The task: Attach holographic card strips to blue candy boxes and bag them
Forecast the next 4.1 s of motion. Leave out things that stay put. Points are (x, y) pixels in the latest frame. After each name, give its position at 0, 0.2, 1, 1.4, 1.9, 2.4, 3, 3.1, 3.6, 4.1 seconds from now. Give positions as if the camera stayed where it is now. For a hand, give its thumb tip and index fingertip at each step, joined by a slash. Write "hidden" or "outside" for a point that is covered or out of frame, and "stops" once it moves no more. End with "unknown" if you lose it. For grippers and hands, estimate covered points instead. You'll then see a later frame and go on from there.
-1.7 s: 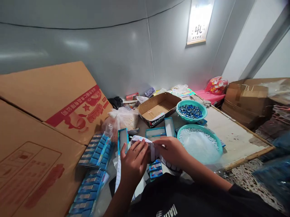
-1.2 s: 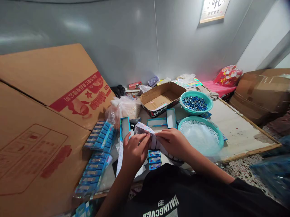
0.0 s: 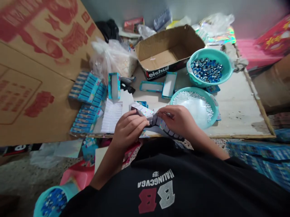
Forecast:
holographic sticker sheet with white backing: (156, 121) (153, 117) (151, 119) (146, 114) (149, 117) (148, 115) (189, 93) (202, 97) (199, 103) (205, 101)
holographic strip: hidden hidden hidden hidden hidden hidden (128, 112) (131, 116) (132, 117) (138, 111)
left hand: (144, 125)/(150, 123) (143, 121)/(150, 120) (135, 110)/(138, 105) (136, 107)/(138, 103) (139, 107)/(143, 97) (136, 110)/(141, 103) (125, 115)/(124, 114) (127, 116)/(127, 117) (131, 117)/(130, 117) (134, 109)/(136, 111)
right hand: (159, 113)/(156, 116) (159, 114)/(156, 115) (152, 108)/(150, 112) (150, 106)/(146, 107) (151, 106)/(149, 109) (146, 103)/(143, 106) (212, 72)/(212, 72) (221, 77)/(221, 77) (198, 87)/(199, 80) (141, 110)/(143, 113)

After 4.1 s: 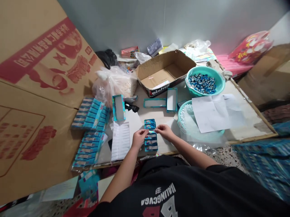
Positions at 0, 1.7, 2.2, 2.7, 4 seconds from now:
holographic sticker sheet with white backing: (217, 113) (241, 116) (213, 115) (173, 143) (180, 156)
right hand: (154, 129)/(156, 131) (247, 116)/(244, 118) (232, 120)/(222, 119) (195, 125)/(187, 123) (182, 147)/(169, 129)

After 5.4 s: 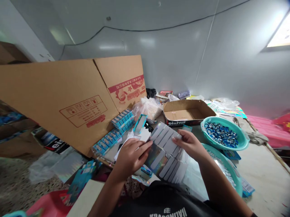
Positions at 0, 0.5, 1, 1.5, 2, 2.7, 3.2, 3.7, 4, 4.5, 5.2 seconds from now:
holographic sticker sheet with white backing: (166, 154) (167, 154) (166, 154) (166, 154) (166, 154) (196, 147) (207, 164) stops
holographic strip: hidden hidden hidden hidden hidden (144, 152) (149, 150) (154, 144) (155, 144) (156, 143) (155, 148)
left hand: (147, 150)/(153, 143) (148, 149)/(154, 144) (147, 148)/(153, 143) (148, 149)/(152, 145) (148, 147)/(151, 146) (142, 152)/(143, 155) (148, 149)/(146, 154) (153, 140)/(150, 143) (155, 142)/(152, 144) (155, 141)/(153, 144) (156, 145)/(150, 144)
right hand: (172, 138)/(178, 143) (173, 140)/(181, 145) (173, 140)/(181, 145) (173, 140)/(180, 144) (170, 141)/(178, 145) (197, 134)/(201, 138) (180, 146)/(179, 140) (156, 145)/(157, 147) (158, 143)/(158, 146) (159, 143)/(162, 146) (158, 146)/(162, 152)

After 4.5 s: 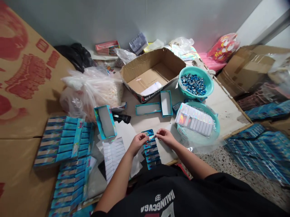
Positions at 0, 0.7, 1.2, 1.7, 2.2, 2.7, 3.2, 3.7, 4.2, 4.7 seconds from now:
holographic sticker sheet with white backing: (195, 119) (195, 119) (190, 118) (196, 114) (185, 152) (187, 180) (197, 168) (197, 124) stops
holographic strip: hidden hidden hidden hidden hidden hidden hidden (157, 174) (150, 140) (150, 132)
left hand: (149, 137)/(147, 139) (149, 135)/(141, 139) (152, 149)/(146, 153) (176, 158)/(166, 154) (166, 180)/(157, 151) (170, 198)/(153, 163) (184, 191)/(197, 181) (156, 181)/(152, 178) (153, 139)/(148, 140) (148, 130)/(147, 132)
right hand: (155, 135)/(157, 134) (152, 135)/(158, 136) (198, 115)/(198, 109) (208, 113)/(204, 112) (215, 149)/(206, 141) outside (184, 173)/(180, 172) (196, 111)/(191, 109) (164, 131)/(160, 126) (152, 130)/(149, 125)

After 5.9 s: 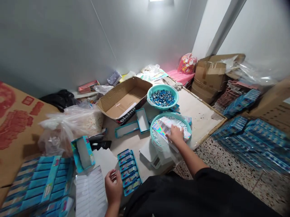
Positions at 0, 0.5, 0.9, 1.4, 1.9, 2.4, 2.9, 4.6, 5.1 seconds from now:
holographic sticker sheet with white backing: (169, 130) (189, 115) (193, 126) (195, 128) stops
clear plastic bag: hidden (173, 139) (175, 141) (172, 142) (146, 152) (153, 150) (148, 152) outside outside
left hand: (120, 170)/(115, 168) (165, 158)/(166, 150) (159, 152)/(165, 148) (161, 133)/(162, 135) (138, 145)/(143, 146) (155, 141)/(155, 142) (142, 156)/(142, 152) unknown
right hand: (168, 133)/(170, 125) (193, 117)/(190, 113) (197, 123)/(197, 120) (180, 135)/(175, 131) (173, 139)/(169, 135) (157, 141)/(144, 142) (158, 139)/(154, 134) outside outside

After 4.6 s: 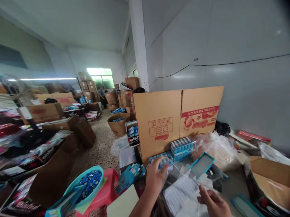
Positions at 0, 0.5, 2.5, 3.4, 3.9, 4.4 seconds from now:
clear plastic bag: (181, 184) (192, 181) (231, 207) (183, 192) (176, 186) (171, 181)
left hand: (168, 165)/(165, 162) (195, 190)/(192, 182) outside (182, 180)/(184, 183) unknown
right hand: (201, 187)/(202, 202) (188, 191)/(184, 188) unknown

